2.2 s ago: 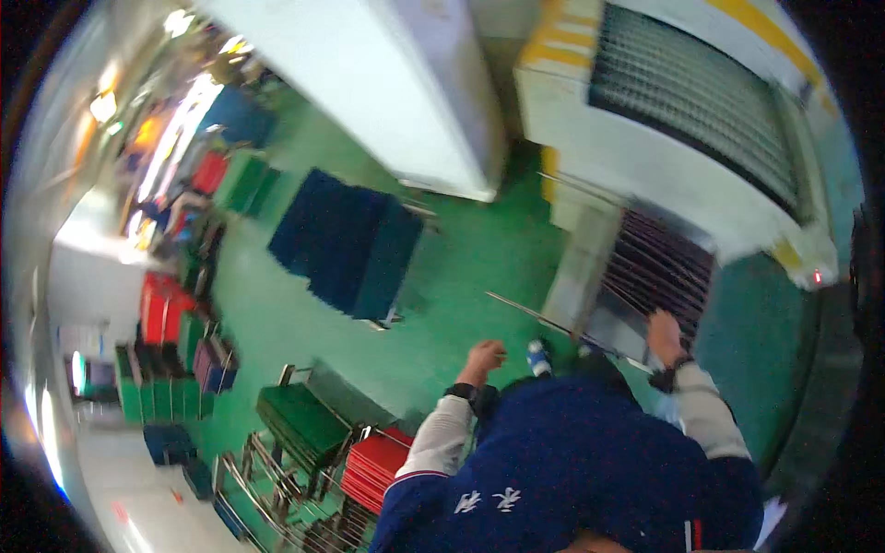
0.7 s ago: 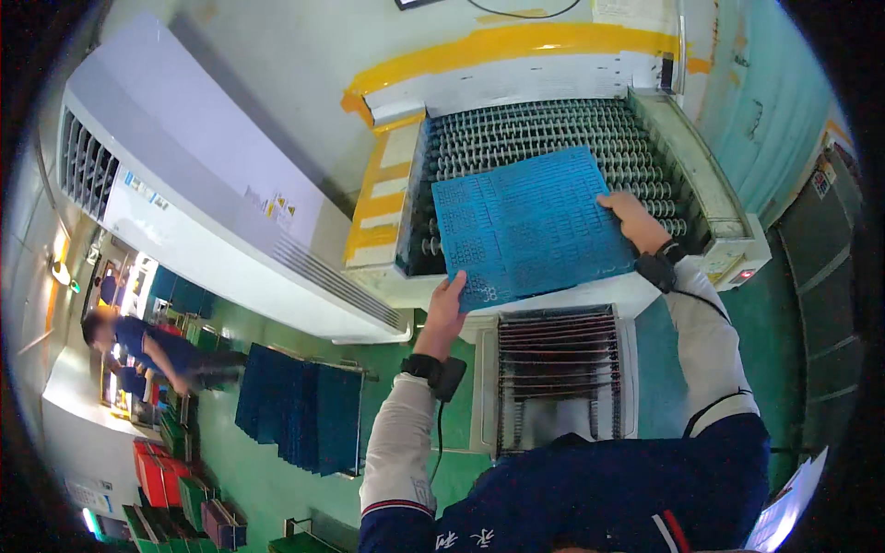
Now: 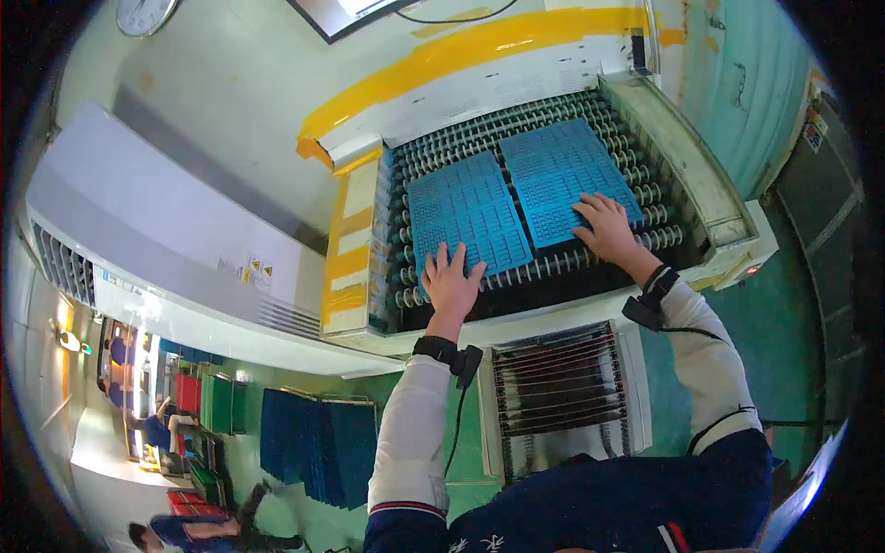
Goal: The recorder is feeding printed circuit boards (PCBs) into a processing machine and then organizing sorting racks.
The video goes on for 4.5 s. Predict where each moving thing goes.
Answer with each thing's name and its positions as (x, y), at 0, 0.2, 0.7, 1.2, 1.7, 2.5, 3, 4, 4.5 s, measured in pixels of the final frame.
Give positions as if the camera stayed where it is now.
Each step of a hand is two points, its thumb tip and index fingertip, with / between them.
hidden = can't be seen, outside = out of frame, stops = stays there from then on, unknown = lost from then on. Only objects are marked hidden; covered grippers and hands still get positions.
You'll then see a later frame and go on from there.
blue circuit board: (467, 221) (465, 207) (459, 157) stops
blue circuit board: (567, 180) (564, 174) (558, 160) (547, 133) stops
blue circuit board: hidden hidden hidden hidden hidden hidden (525, 377) (493, 293) (498, 284)
blue circuit board: hidden hidden hidden hidden hidden hidden (522, 375) (582, 246) (585, 235)
left hand: (481, 266)/(460, 245) (480, 250)/(459, 230) (467, 264)/(451, 244) (470, 454)/(470, 454) (486, 470)/(490, 470) (484, 458)/(488, 458) (503, 430)/(509, 421) (455, 375)/(461, 367) (449, 359)/(452, 352)

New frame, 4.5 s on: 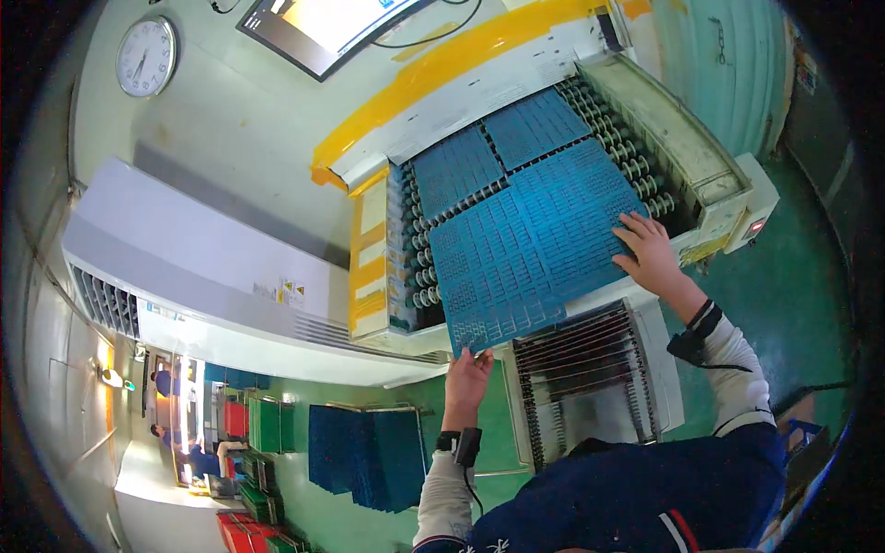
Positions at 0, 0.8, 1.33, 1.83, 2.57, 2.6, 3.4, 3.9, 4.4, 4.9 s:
blue circuit board: (494, 272) (488, 256) (475, 235) stops
blue circuit board: (581, 217) (586, 206) (577, 206) (616, 199) (533, 174) stops
blue circuit board: hidden hidden hidden hidden hidden hidden (582, 372) (571, 384) (538, 338) (516, 343)
blue circuit board: hidden hidden hidden hidden hidden hidden (583, 387) (571, 396) (527, 347) (523, 338)
left hand: (466, 350)/(469, 344) (457, 334)/(462, 330) (463, 377)/(472, 371) (482, 441)/(489, 436) (509, 454)/(510, 447) (507, 454)/(510, 448) (511, 454)/(517, 450) (517, 433)/(523, 429) (524, 418)/(539, 409) (497, 425)/(512, 408)
right hand: (620, 260)/(619, 230) (623, 243)/(622, 217) (618, 235)/(616, 209) (617, 234)/(619, 212) (598, 401)/(593, 384) (598, 401)/(593, 384) (607, 393)/(606, 391) (604, 392)/(607, 388) (579, 349)/(576, 346) (560, 329)/(553, 336)

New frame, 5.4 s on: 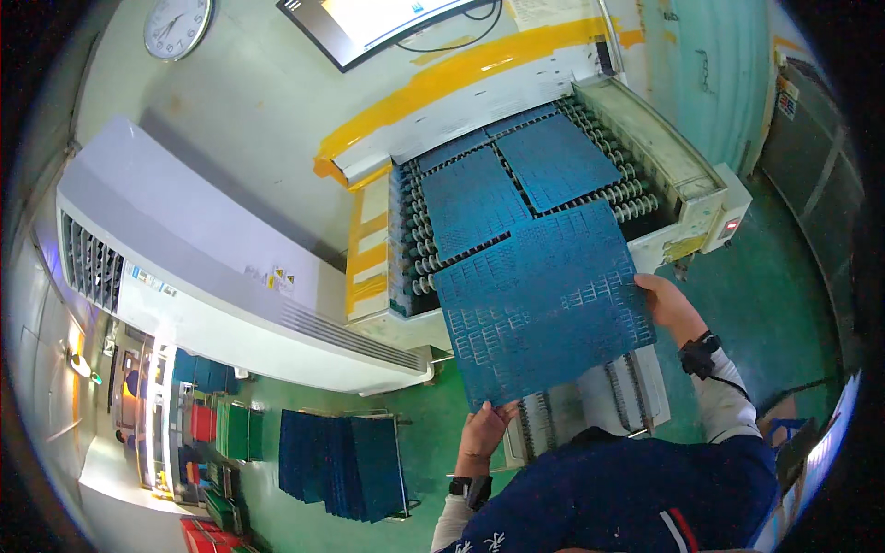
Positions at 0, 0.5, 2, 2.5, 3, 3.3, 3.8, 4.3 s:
blue circuit board: (501, 318) (501, 308) (504, 284) (502, 277) (503, 270) (502, 266) (502, 257) (500, 253)
blue circuit board: (584, 286) (605, 272) (608, 236) (603, 230) (602, 225) (601, 220) (597, 213) (594, 207)
left hand: (489, 404)/(495, 388) (485, 393)/(491, 377) (480, 362)/(489, 350) (478, 355)/(487, 344) (476, 347)/(485, 336) (475, 342)/(484, 332) (475, 333)/(483, 324) (471, 328)/(482, 319)
right hand: (639, 277)/(626, 280) (664, 309)/(658, 307) (643, 291)/(637, 287) (638, 283)/(632, 277) (635, 274)/(628, 269) (633, 270)/(626, 264) (631, 263)/(625, 263) (629, 256)/(623, 256)

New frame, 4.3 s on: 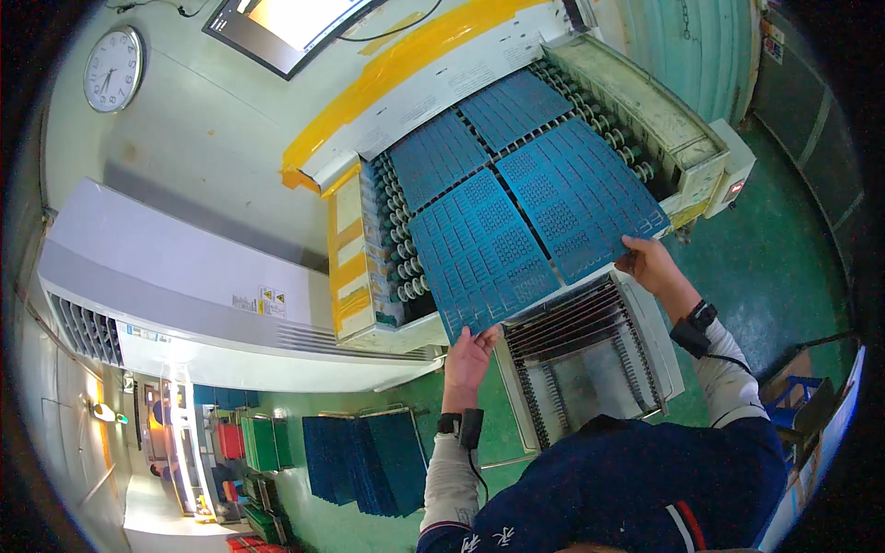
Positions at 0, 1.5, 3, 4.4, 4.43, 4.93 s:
blue circuit board: (481, 253) (450, 222) stops
blue circuit board: (579, 196) (542, 164) stops
blue circuit board: hidden hidden (552, 334) (523, 327) (527, 324) (510, 316)
blue circuit board: hidden hidden (559, 326) (582, 287) (581, 289) (589, 280)
left hand: (465, 330)/(475, 319) (521, 429)/(524, 426) (531, 398)/(535, 391) (507, 402)/(516, 388) (506, 402)/(515, 388) (498, 401)/(501, 384)
right hand: (627, 236)/(620, 235) (592, 349)/(583, 337) (601, 306)/(606, 302) (649, 283)/(639, 281) (648, 289)/(639, 284) (659, 316)/(651, 308)

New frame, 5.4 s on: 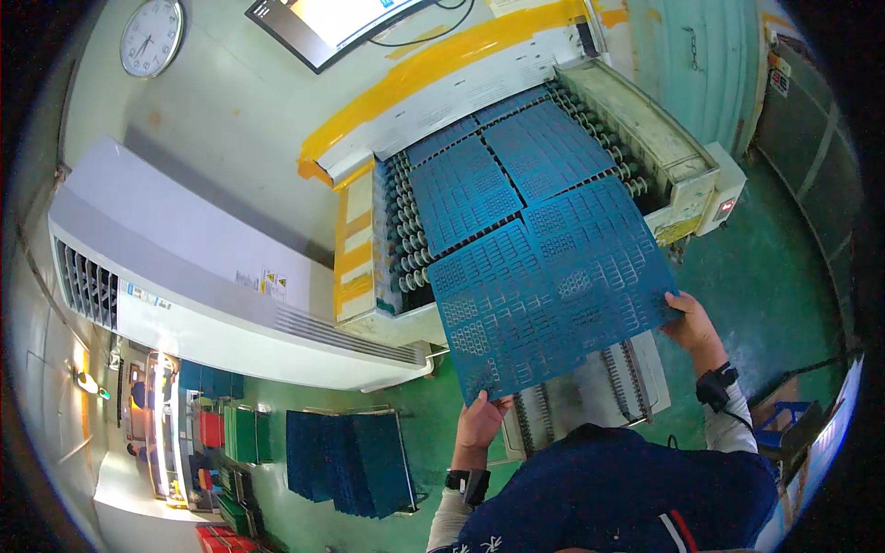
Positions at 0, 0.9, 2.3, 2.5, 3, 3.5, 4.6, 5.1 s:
blue circuit board: (498, 307) (509, 288) (503, 260) (503, 252) (502, 246) (498, 240) (500, 226) (417, 257)
blue circuit board: (599, 265) (609, 244) (599, 218) (598, 212) (595, 205) (590, 199) (589, 186) (530, 201)
left hand: (485, 393)/(489, 376) (475, 377)/(485, 366) (467, 349)/(478, 340) (467, 347)/(478, 337) (465, 341)/(474, 333) (463, 336)/(472, 328) (459, 334)/(470, 328) (489, 377)/(498, 366)
right hand: (670, 292)/(658, 290) (645, 295)/(640, 298) (635, 277)/(629, 274) (634, 275)/(628, 270) (631, 267)/(623, 263) (626, 259)/(620, 253) (626, 244)/(621, 248) (598, 285)/(594, 284)

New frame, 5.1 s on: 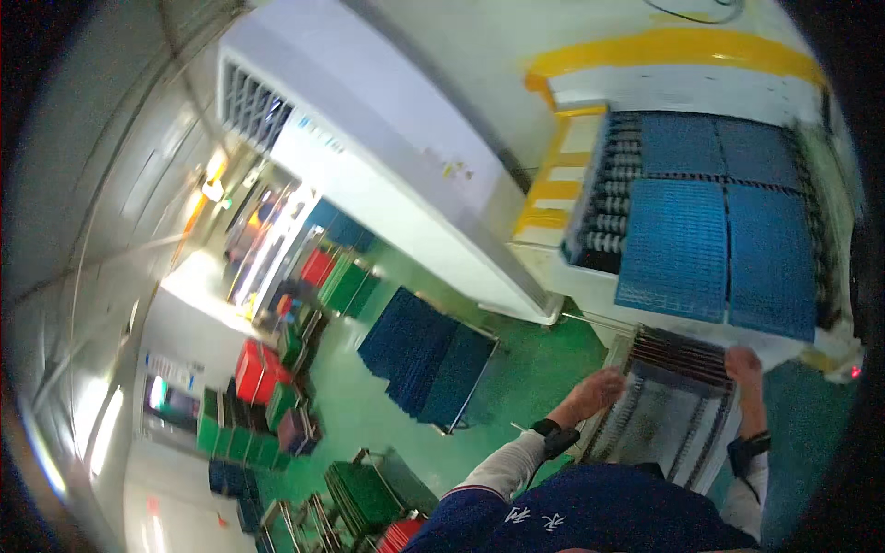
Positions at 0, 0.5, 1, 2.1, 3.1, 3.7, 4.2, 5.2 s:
pair of blue circuit boards: hidden hidden hidden (671, 381) (662, 344) stops
left hand: (594, 378)/(607, 372) (576, 431)/(582, 431) (585, 439)/(588, 441) (579, 442)/(583, 441) (617, 408)/(622, 410) (623, 420)/(620, 424) (617, 418)/(613, 421) (616, 411)/(609, 418)
right hand: (725, 352)/(722, 349) (683, 386)/(687, 374) (683, 389)/(685, 371) (678, 378)/(678, 372) (712, 341)/(716, 333) (719, 354)/(723, 358) (723, 379)/(707, 374) (727, 376)/(714, 373)

